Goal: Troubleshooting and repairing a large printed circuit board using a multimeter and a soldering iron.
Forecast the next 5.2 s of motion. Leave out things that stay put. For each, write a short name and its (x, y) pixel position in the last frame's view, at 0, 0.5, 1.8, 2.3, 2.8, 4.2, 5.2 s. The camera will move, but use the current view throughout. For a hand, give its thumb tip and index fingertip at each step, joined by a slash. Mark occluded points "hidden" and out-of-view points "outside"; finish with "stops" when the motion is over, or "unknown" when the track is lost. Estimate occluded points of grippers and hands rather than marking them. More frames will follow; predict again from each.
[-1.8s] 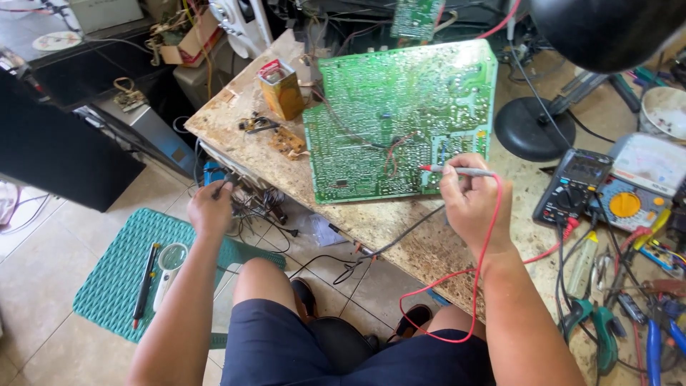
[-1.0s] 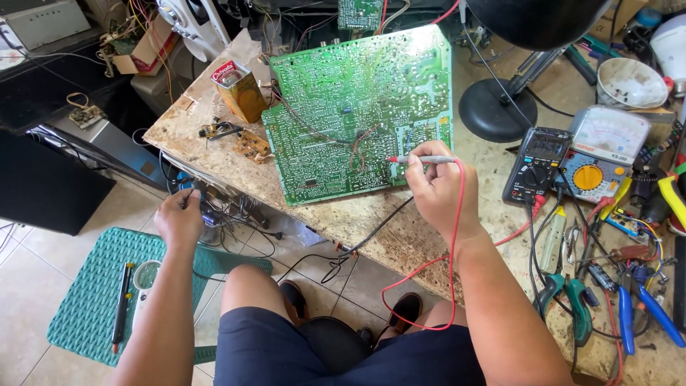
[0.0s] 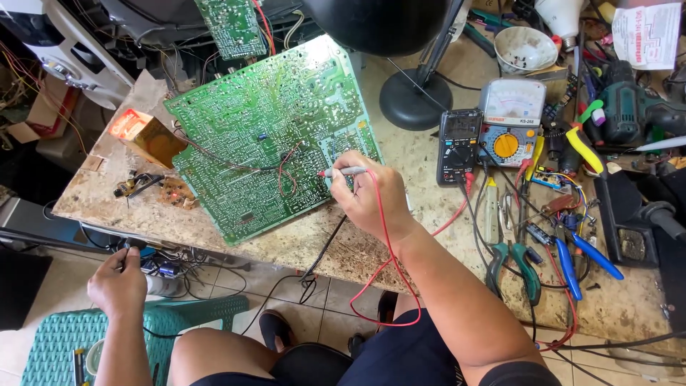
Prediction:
red and grey multimeter probe: (345, 172) (348, 171) (333, 167) (333, 168) (326, 169) stops
thin black power cord with plug: (124, 255) (125, 258) (205, 306) (200, 309) (200, 308) (201, 308) (164, 295)
left hand: (134, 249)/(129, 254) (136, 251)/(130, 255) (213, 311)/(202, 311) (207, 314)/(194, 314) (207, 313)/(195, 314) (207, 313)/(198, 314) (165, 294)/(165, 296)
right hand: (339, 174)/(336, 176) (339, 173)/(337, 178) (325, 170)/(323, 163) (324, 169)/(318, 164) (319, 172)/(314, 165) stops

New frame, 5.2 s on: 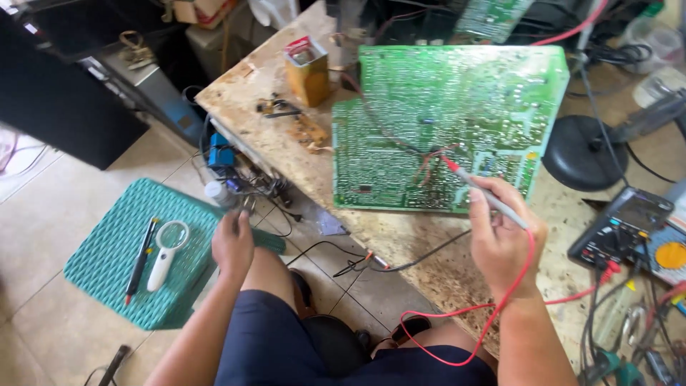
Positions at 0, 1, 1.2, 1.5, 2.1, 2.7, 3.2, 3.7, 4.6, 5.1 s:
red and grey multimeter probe: (485, 193) (485, 197) (484, 197) (487, 197) (487, 197) (483, 197) (484, 211) (459, 212) (452, 212) (446, 202)
thin black power cord with plug: (242, 213) (234, 167) (223, 166) (227, 163) (228, 164) (256, 224) (265, 251) (266, 250) (260, 248) (253, 234)
left hand: (245, 214)/(241, 215) (241, 160)/(238, 157) (231, 159)/(225, 159) (234, 159)/(229, 160) (241, 163)/(235, 163) (262, 228)/(257, 225) (274, 261)/(261, 250) (274, 260)/(260, 250) (268, 249)/(260, 245) (258, 236)/(252, 234)
right hand: (475, 191)/(472, 181) (477, 197)/(470, 184) (475, 196)/(472, 180) (480, 196)/(477, 184) (479, 198)/(477, 184) (475, 197)/(469, 186) (469, 204)/(466, 203) (450, 207)/(444, 208) (441, 205)/(437, 206) (435, 204)/(436, 204)

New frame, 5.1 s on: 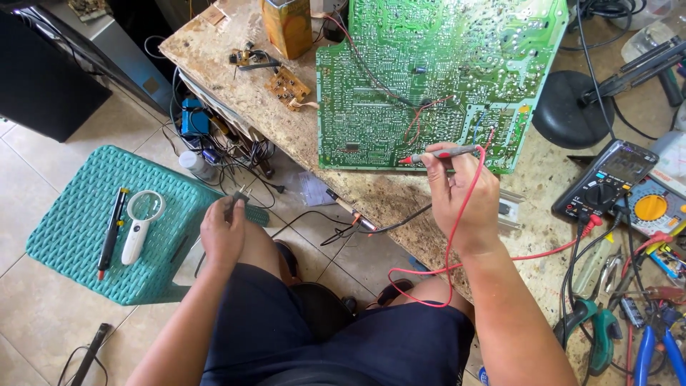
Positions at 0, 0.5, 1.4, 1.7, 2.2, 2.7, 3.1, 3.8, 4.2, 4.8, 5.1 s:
red and grey multimeter probe: (439, 154) (437, 155) (436, 157) (437, 157) (436, 158) (435, 159) (436, 157) (431, 159) (429, 160) (470, 153) (483, 151)
thin black power cord with plug: (235, 202) (214, 139) (208, 123) (209, 122) (204, 125) (202, 124) (202, 122) (202, 126) (200, 146) (247, 219) (248, 217)
left hand: (240, 203)/(233, 201) (219, 139)/(212, 133) (214, 123)/(207, 119) (217, 123)/(209, 119) (219, 124)/(212, 121) (215, 122)/(208, 121) (215, 122)/(208, 122) (217, 125)/(208, 120) (207, 146)/(202, 142) (251, 219)/(243, 222) (254, 218)/(242, 218)
right hand: (428, 157)/(429, 158) (427, 159)/(425, 161) (426, 160)/(426, 161) (426, 159)/(426, 159) (428, 159)/(426, 162) (423, 162)/(440, 189) (426, 161)/(427, 155) (421, 162)/(424, 162) (420, 165)/(423, 164) (458, 151)/(449, 156) (469, 150)/(465, 152)

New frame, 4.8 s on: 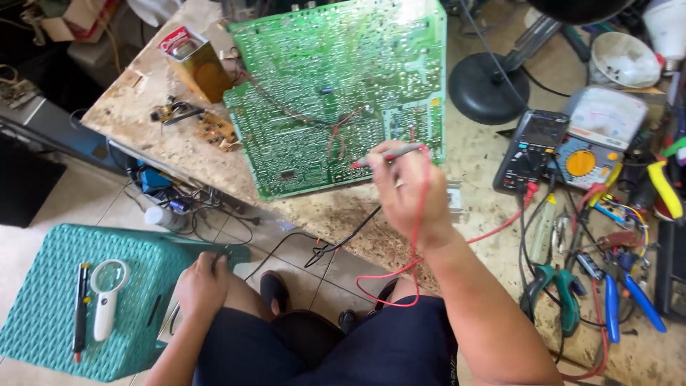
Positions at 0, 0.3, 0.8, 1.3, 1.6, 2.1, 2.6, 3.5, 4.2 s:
red and grey multimeter probe: (387, 155) (400, 150) (393, 150) (394, 149) (389, 151) (396, 150) (391, 150) (381, 154) (381, 156)
thin black power cord with plug: (219, 261) (219, 258) (218, 259) (218, 258) (199, 247) (147, 187) (156, 186) (144, 183) (143, 186)
left hand: (222, 260)/(215, 264) (225, 258)/(214, 261) (223, 258)/(213, 262) (222, 259)/(212, 262) (205, 247)/(199, 249) (150, 184)/(142, 182) (158, 180)/(152, 179) stops
right hand: (373, 157)/(372, 162) (385, 153)/(384, 155) (387, 152)/(383, 155) (382, 153)/(380, 155) (377, 154)/(375, 153) stops

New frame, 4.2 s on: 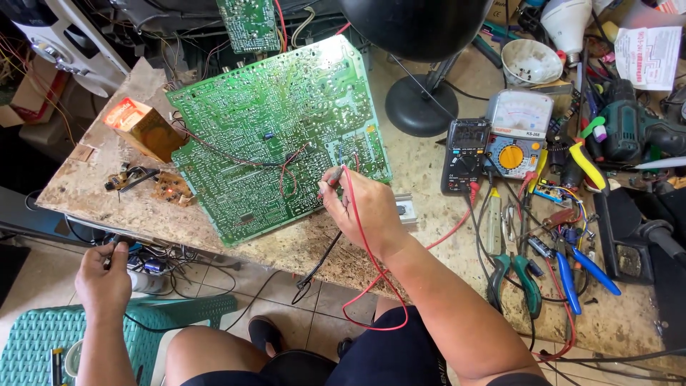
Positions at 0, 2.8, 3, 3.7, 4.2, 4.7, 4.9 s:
red and grey multimeter probe: (331, 182) (461, 261) (461, 261) (461, 261) (461, 261) (453, 260) (405, 252)
thin black power cord with plug: (110, 254) (106, 380) stops
left hand: (121, 246)/(117, 250) outside outside (245, 378)/(239, 364) (246, 320)/(238, 314) (237, 323)/(231, 316) (232, 322)/(225, 315)
right hand: (323, 185)/(323, 183) outside outside outside (446, 273)/(452, 261) (457, 265)/(447, 246) (390, 253)/(394, 230)

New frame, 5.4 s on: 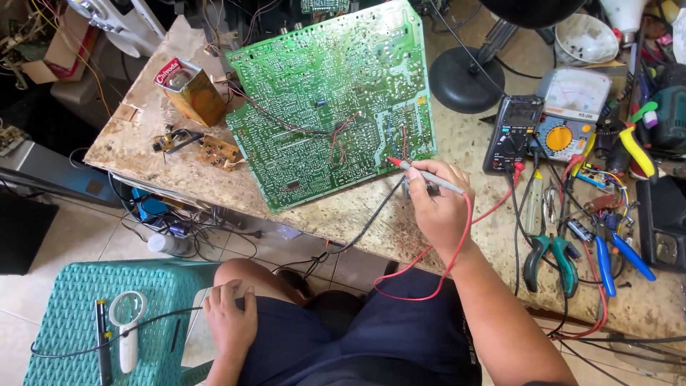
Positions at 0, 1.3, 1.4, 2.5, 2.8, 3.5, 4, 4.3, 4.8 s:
red and grey multimeter probe: (427, 176) (418, 170) (414, 170) (491, 222) stops
dark grey power cord with plug: hidden hidden hidden (227, 235) (227, 262) (242, 332) (260, 371) (446, 298) (452, 196)
left hand: (249, 290)/(240, 285) (187, 296)/(176, 279) (191, 281)/(176, 270) (239, 234)/(243, 238) (195, 241)/(206, 231) (193, 314)/(229, 313) outside/(10, 266) (135, 275)/(151, 269) (275, 290)/(276, 284)
right hand: (413, 173)/(412, 169) (406, 168)/(401, 165) (398, 167)/(395, 165) (423, 248)/(424, 239) (235, 297)/(234, 280) (271, 321)/(263, 371) (499, 380)/(512, 372) unknown

